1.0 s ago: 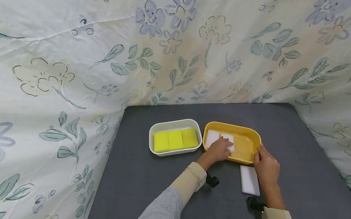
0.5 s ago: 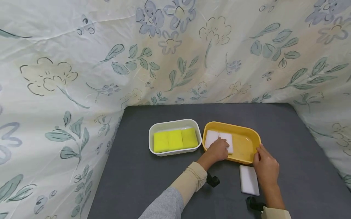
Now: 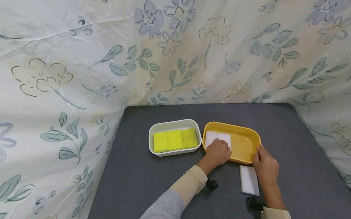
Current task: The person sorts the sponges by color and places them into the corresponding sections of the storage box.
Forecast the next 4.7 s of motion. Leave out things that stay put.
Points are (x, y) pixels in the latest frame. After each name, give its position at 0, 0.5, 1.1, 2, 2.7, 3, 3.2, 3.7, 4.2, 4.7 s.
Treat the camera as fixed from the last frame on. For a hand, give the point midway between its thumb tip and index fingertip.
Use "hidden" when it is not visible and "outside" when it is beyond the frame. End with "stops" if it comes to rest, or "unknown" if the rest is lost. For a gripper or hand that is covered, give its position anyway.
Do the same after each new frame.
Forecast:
white rectangular sponge: (249, 180) (249, 180) (249, 180) (249, 180) (249, 180) (249, 181) (248, 181) (247, 181) (244, 181) (246, 169)
left hand: (229, 148) (228, 150) (227, 150) (251, 173) (255, 191) (254, 190) (253, 189) (250, 189) (246, 188) (247, 177)

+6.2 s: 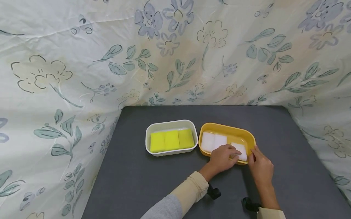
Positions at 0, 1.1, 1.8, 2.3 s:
left hand: (241, 156) (243, 164) (242, 163) (240, 166)

